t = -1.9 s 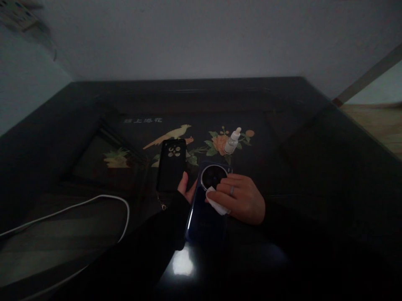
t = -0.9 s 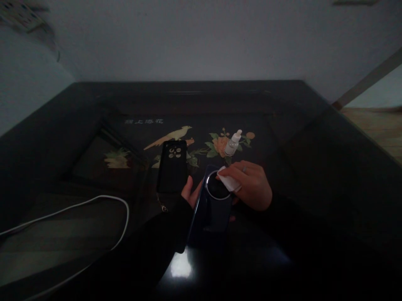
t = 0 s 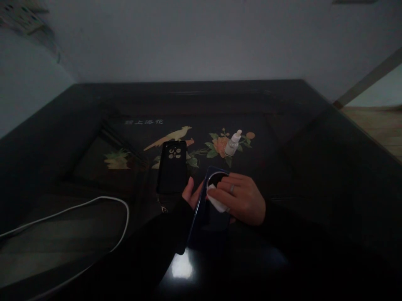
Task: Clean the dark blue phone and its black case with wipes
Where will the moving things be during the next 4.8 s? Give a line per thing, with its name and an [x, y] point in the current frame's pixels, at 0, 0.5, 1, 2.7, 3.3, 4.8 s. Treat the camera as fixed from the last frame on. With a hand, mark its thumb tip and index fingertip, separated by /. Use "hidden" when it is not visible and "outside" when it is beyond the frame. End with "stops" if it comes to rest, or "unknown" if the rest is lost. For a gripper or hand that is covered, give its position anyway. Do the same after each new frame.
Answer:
white wipe: [217, 201] [214, 203] [223, 183] [218, 202] [260, 162] [261, 190]
right hand: [213, 192]/[212, 192] [211, 193]/[210, 194] [216, 183]/[213, 183] [215, 193]/[213, 191] [259, 158]/[251, 154] [267, 201]/[252, 192]

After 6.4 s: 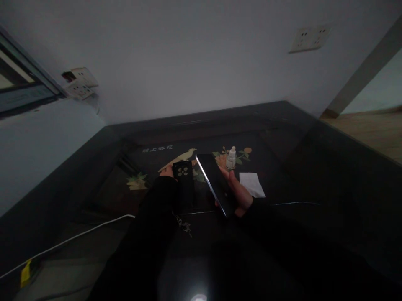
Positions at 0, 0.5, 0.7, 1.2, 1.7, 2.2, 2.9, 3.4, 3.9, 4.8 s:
dark blue phone: [216, 185] [219, 180] [217, 180] [214, 181] [214, 181] [213, 182] [205, 180] [202, 181] [203, 182] [215, 197]
black phone case: hidden hidden hidden [204, 189] [206, 189] [211, 184] [203, 181] [201, 181] [203, 182] [213, 198]
right hand: [229, 169]/[214, 165] [229, 170]/[225, 161] [226, 173]/[223, 163] [222, 174]/[221, 165] [226, 172]/[222, 167] [223, 176]/[219, 168] [215, 185]/[213, 165] [216, 200]/[211, 199] [211, 200]/[214, 201] [226, 174]/[223, 178]

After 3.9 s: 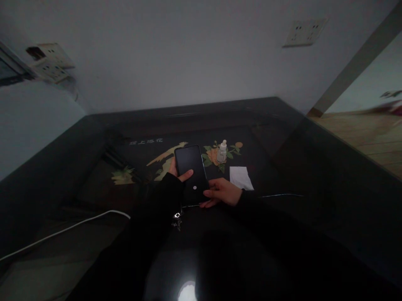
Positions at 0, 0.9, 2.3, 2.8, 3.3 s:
dark blue phone: [192, 176] [203, 191] [203, 172] stops
black phone case: [192, 176] [203, 191] [203, 173] stops
left hand: [194, 170]/[184, 155] [208, 188]/[205, 164] unknown
right hand: [200, 194]/[203, 195] [216, 168]/[212, 171] [214, 179]/[215, 164] [213, 179]/[213, 163] [222, 174]/[217, 161]

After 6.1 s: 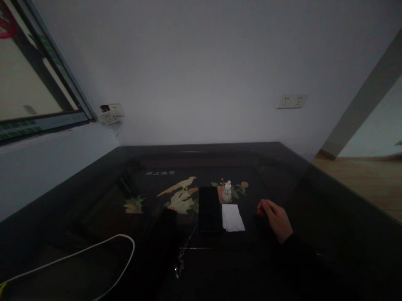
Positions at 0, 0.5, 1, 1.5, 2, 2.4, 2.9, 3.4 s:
right hand: [261, 201]/[259, 210] [257, 199]/[255, 208] [234, 205]/[230, 203] [220, 206]/[219, 202] [220, 209]/[217, 204] [221, 209]/[217, 201] stops

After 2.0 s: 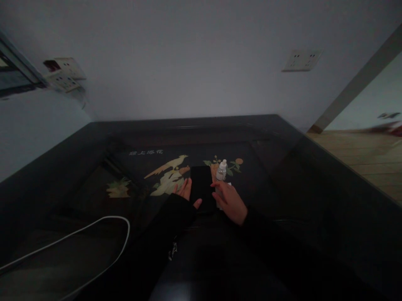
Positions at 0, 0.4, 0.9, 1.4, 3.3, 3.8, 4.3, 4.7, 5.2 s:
dark blue phone: [202, 189] [202, 189] [202, 189] [202, 189] hidden [201, 200] stops
black phone case: [202, 190] [202, 190] [202, 190] [202, 190] hidden [201, 201] stops
left hand: [197, 199]/[189, 180] [204, 214]/[190, 182] [203, 210]/[189, 180] [203, 210]/[190, 180] unknown
right hand: [214, 194]/[211, 187] [215, 193]/[211, 184] [215, 190]/[210, 182] [214, 190]/[209, 183] [220, 192]/[215, 189] [226, 197]/[225, 190] [222, 209]/[221, 190] [223, 211]/[220, 191] [212, 216]/[221, 182]

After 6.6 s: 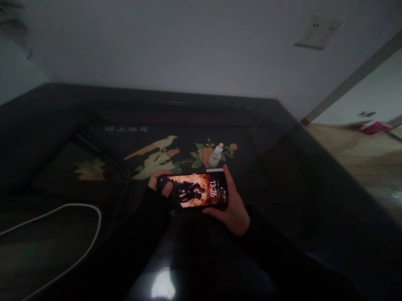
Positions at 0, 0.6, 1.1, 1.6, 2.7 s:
dark blue phone: [193, 191] [184, 186] stops
black phone case: [193, 191] [184, 186] stops
left hand: [171, 181]/[169, 175] [164, 177]/[161, 174] [163, 179]/[163, 175] [162, 179]/[163, 174] [160, 173]/[163, 169]
right hand: [205, 208]/[226, 167] [215, 202]/[212, 177] [215, 205]/[212, 179] [214, 204]/[211, 178] [215, 205]/[208, 182]

